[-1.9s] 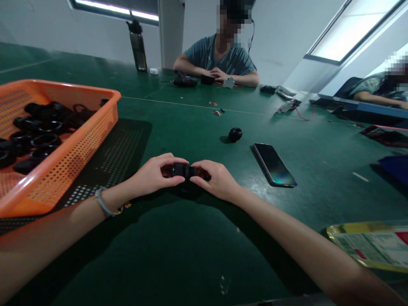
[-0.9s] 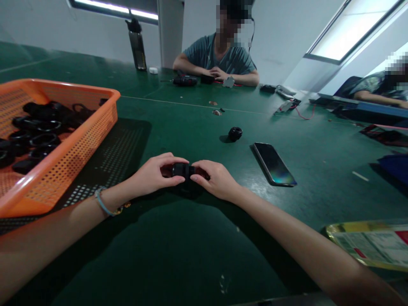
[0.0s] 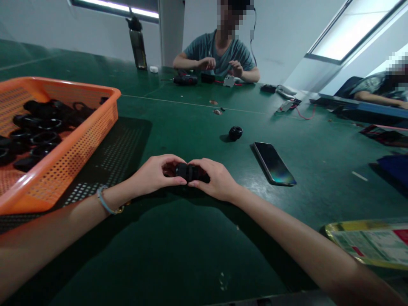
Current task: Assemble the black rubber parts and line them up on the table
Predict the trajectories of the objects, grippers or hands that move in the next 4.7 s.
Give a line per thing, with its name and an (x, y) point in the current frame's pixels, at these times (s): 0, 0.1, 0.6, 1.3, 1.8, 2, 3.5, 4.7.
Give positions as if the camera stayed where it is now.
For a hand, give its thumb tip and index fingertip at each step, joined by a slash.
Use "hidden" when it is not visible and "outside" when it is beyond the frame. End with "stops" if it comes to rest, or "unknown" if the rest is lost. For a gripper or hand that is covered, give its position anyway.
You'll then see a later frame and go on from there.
left hand: (188, 183)/(186, 168) (188, 184)/(186, 169) (188, 181)/(187, 168) (189, 182)/(189, 169) (188, 183)/(189, 169) (189, 183)/(189, 169) (189, 178)/(187, 170) (186, 172)/(188, 170)

